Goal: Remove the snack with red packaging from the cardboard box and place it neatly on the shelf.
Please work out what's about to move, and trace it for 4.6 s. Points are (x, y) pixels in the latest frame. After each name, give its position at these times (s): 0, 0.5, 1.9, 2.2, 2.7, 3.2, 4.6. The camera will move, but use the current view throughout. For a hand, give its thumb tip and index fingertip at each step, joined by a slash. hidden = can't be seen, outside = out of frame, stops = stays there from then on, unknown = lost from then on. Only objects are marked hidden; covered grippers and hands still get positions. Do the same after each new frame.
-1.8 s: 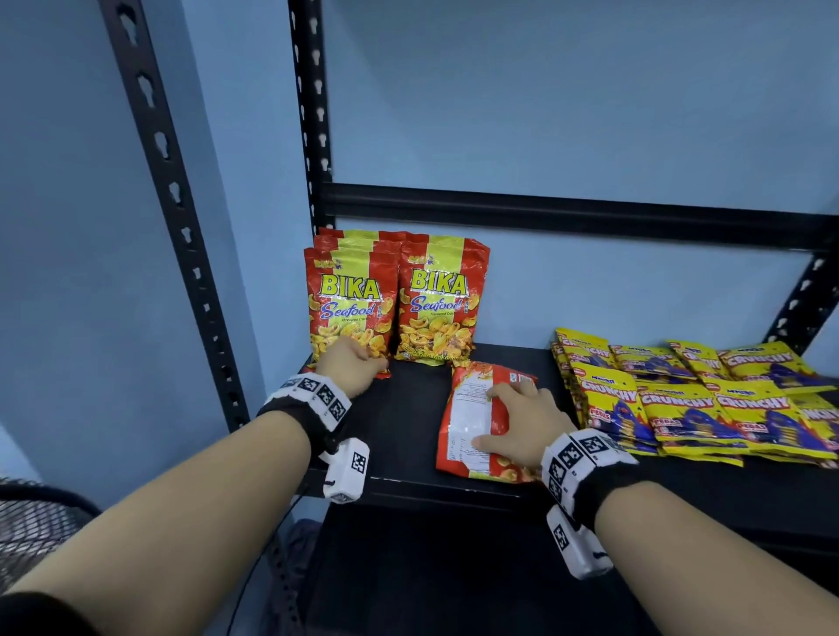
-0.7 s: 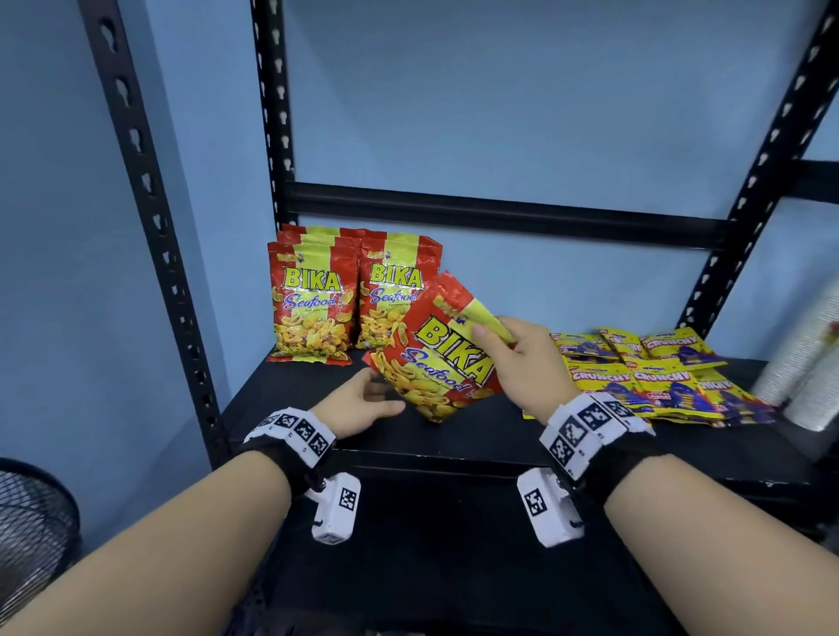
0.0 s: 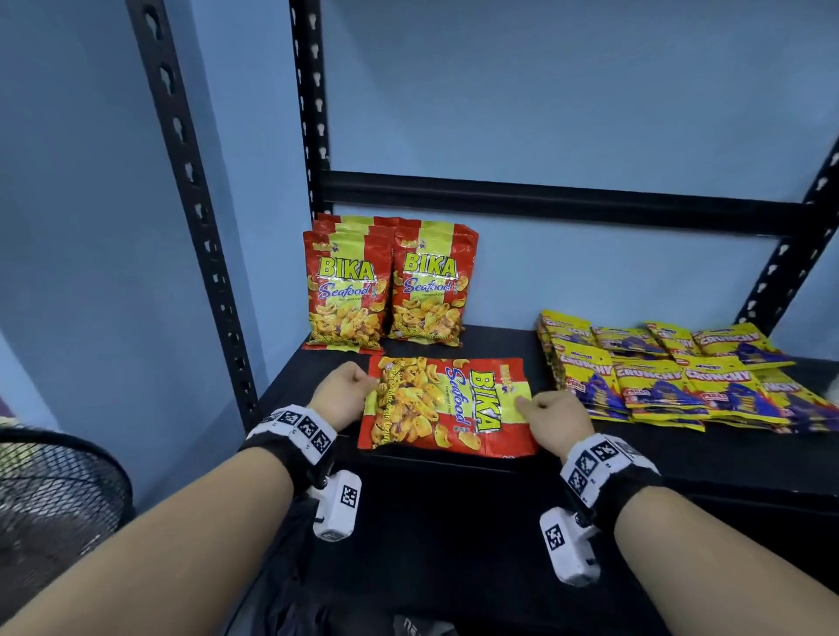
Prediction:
red BIKA Seafood snack bag: (446, 405) (434, 408) (430, 409) (431, 408) (442, 352) (438, 352) (433, 305)
left hand: (376, 376)/(366, 390) (373, 378)/(363, 395) (372, 382)/(364, 393) (372, 378)/(365, 391) (386, 370)/(366, 345) (416, 378)/(413, 354) (373, 413)/(356, 374)
right hand: (520, 398)/(539, 426) (455, 358)/(485, 342) (452, 388)/(475, 379) (502, 400)/(514, 376) (452, 296)/(473, 284) (440, 311)/(485, 246) (443, 321)/(461, 324)

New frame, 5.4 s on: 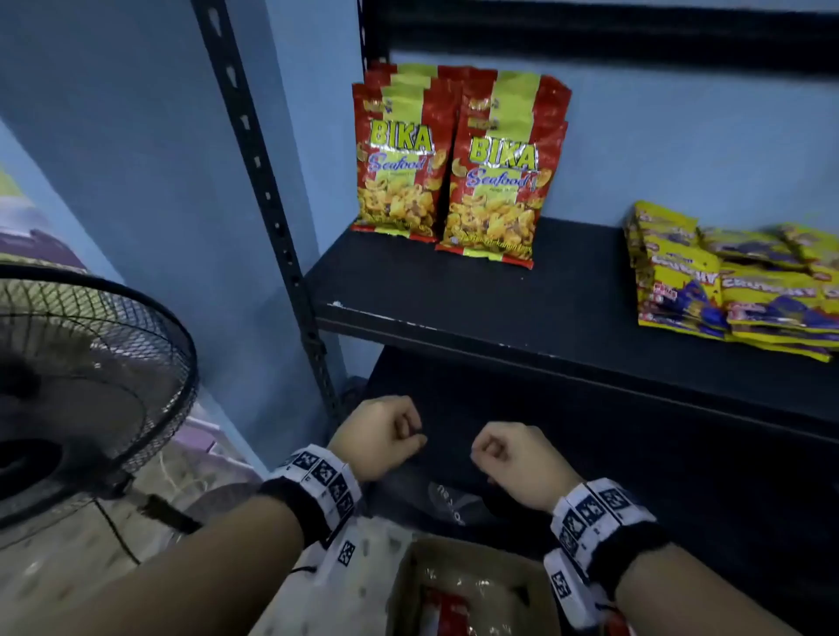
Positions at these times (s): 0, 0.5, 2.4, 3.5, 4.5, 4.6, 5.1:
red BIKA Seafood snack bag: (443, 614) (443, 614) (460, 635) (422, 511) (430, 280) (441, 282) (440, 293)
red BIKA Seafood snack bag: hidden (479, 629) (496, 629) (504, 513) (562, 220) (574, 206) (565, 273)
left hand: (424, 437)/(415, 429) (441, 596)/(433, 590) (455, 614)/(456, 567) (413, 499)/(410, 430) (412, 256)/(380, 189) (421, 257)/(377, 193) (414, 255)/(371, 209)
right hand: (473, 454)/(476, 462) outside (498, 620)/(506, 606) (491, 473)/(482, 461) (600, 161)/(592, 117) (626, 164)/(613, 130) (596, 312)/(580, 289)

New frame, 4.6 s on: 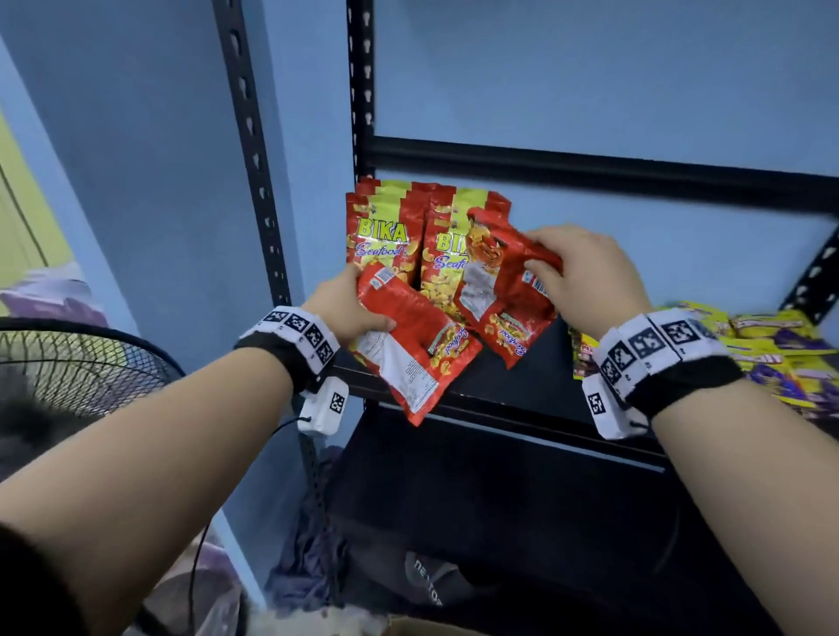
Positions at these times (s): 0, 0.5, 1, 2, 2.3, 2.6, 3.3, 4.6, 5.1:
red BIKA Seafood snack bag: (412, 342) (411, 353) (403, 348) (400, 351) (397, 351) (397, 355) (411, 361) (392, 281) (393, 277)
red BIKA Seafood snack bag: (505, 286) (505, 333) (506, 337) (509, 345) stops
left hand: (395, 322)/(362, 274) (391, 322)/(357, 286) (367, 304)/(354, 303) (345, 334)/(343, 352) (343, 336)/(336, 347) (343, 334)/(335, 344) (411, 373)/(404, 343) (398, 327)/(386, 289) (385, 317)/(369, 288)
right hand: (532, 259)/(523, 237) (531, 365)/(519, 348) (489, 366)/(503, 360) (359, 341)/(376, 318) (361, 348)/(396, 322) (384, 349)/(426, 332) (429, 351)/(443, 337) (417, 233)/(418, 238) (400, 310)/(437, 280)

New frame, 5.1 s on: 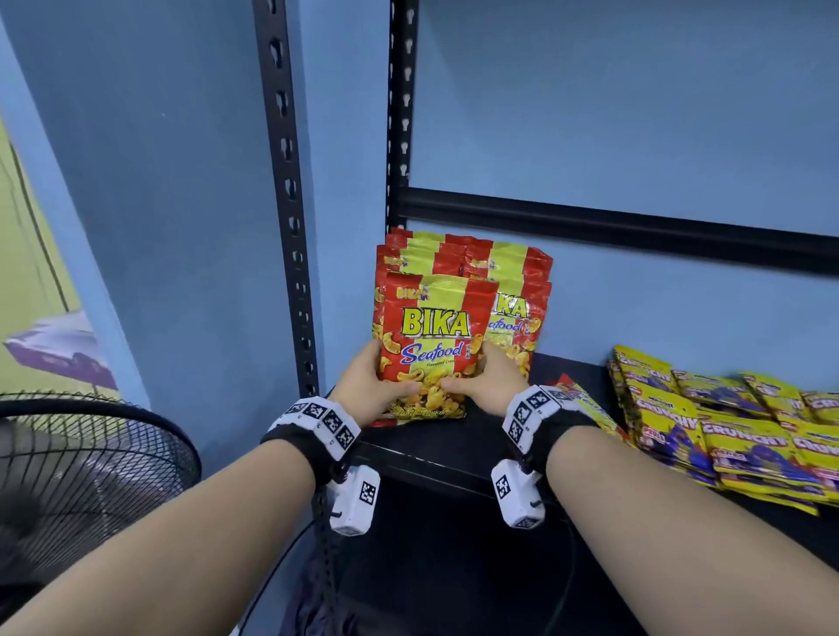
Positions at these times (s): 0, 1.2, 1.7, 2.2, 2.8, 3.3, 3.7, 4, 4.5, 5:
red BIKA Seafood snack bag: (433, 348) (408, 319) (411, 330) stops
red BIKA Seafood snack bag: (587, 407) (587, 407) (569, 445) (556, 441) (519, 448) (510, 438) (514, 434) (518, 442) (522, 435) (518, 452)
left hand: (420, 389)/(402, 354) (403, 368)/(390, 352) (414, 388)/(395, 352) (460, 415)/(444, 414) (474, 436)/(458, 440) (470, 421)/(450, 434) (466, 422)/(448, 436) (461, 416)/(443, 430) (444, 403)/(432, 420) (448, 407)/(437, 425)
right hand: (437, 381)/(475, 344) (415, 368)/(435, 359) (533, 409)/(551, 398) (540, 446)/(554, 415) (576, 426)/(585, 410) (552, 425)/(572, 418) (544, 421)/(563, 410) (544, 405)/(545, 402) (591, 420)/(589, 440) (594, 447)/(610, 460)

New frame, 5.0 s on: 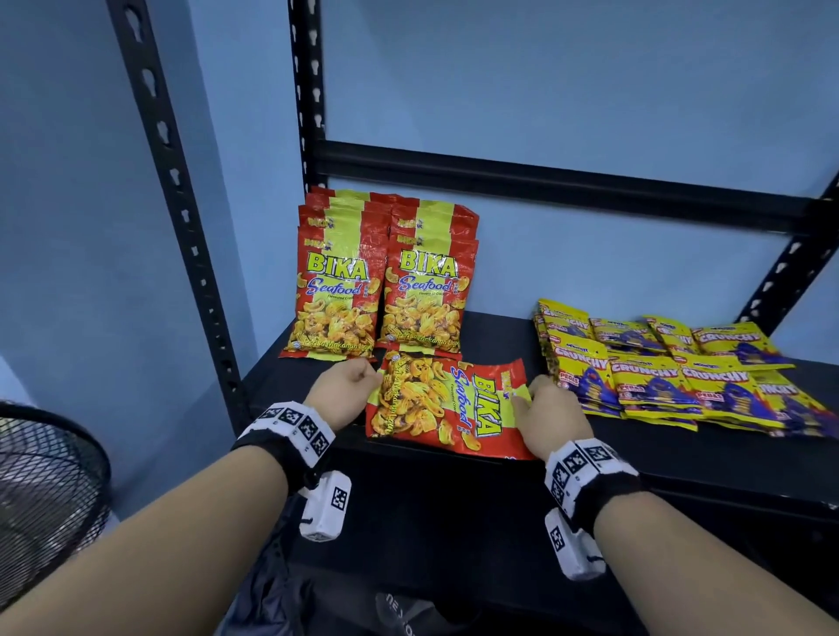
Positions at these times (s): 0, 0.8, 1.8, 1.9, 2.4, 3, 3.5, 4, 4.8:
red BIKA Seafood snack bag: (448, 407) (452, 406) (465, 371) (462, 361) (438, 329) (432, 308) (427, 302) (419, 303) (428, 312)
left hand: (379, 369)/(368, 388) (378, 379)/(368, 394) (406, 389)/(382, 342) (419, 398)/(408, 344) (413, 373)/(400, 346) (373, 360)/(349, 333) (388, 346)/(350, 332) (374, 367)/(351, 351) (451, 599)/(443, 596)
right hand: (518, 394)/(532, 404) (434, 391)/(463, 367) (526, 313)/(519, 298) (500, 284)/(491, 274) (454, 342)/(499, 307) (441, 342)/(453, 330) (430, 332)/(450, 327) (434, 348)/(463, 334) (508, 605)/(520, 620)

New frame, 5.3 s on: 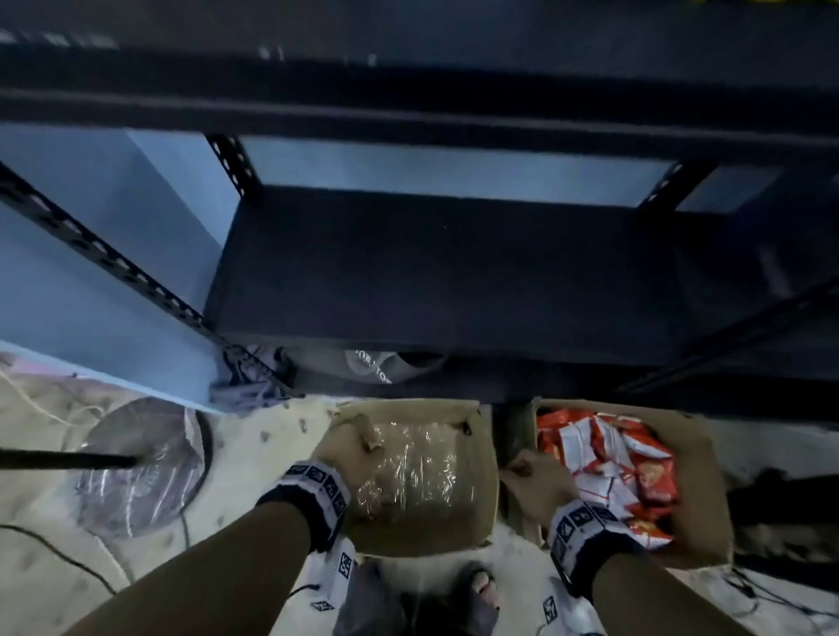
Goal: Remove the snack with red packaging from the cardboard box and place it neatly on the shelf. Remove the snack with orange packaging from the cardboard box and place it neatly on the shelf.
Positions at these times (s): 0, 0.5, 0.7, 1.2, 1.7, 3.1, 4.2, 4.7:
small cardboard box with taped bottom: (417, 475) (410, 475) (401, 478) (287, 504) (217, 529) (200, 490) stops
cardboard box of orange snack packs: (619, 479) (619, 479) (619, 479) (619, 479) (619, 479) (619, 479) (570, 482) (503, 489)
left hand: (379, 445)/(374, 444) (327, 493)/(321, 485) (307, 500)/(312, 490) (208, 599)/(207, 595) outside (547, 507)/(527, 491) (484, 476)/(472, 472) (424, 494)/(413, 488)
right hand: (499, 470)/(504, 474) (488, 493)/(498, 488) (485, 492)/(485, 480) (352, 463)/(345, 462) (265, 477)/(257, 458) (631, 517)/(639, 519) (656, 516)/(685, 515) (596, 513)/(600, 510)

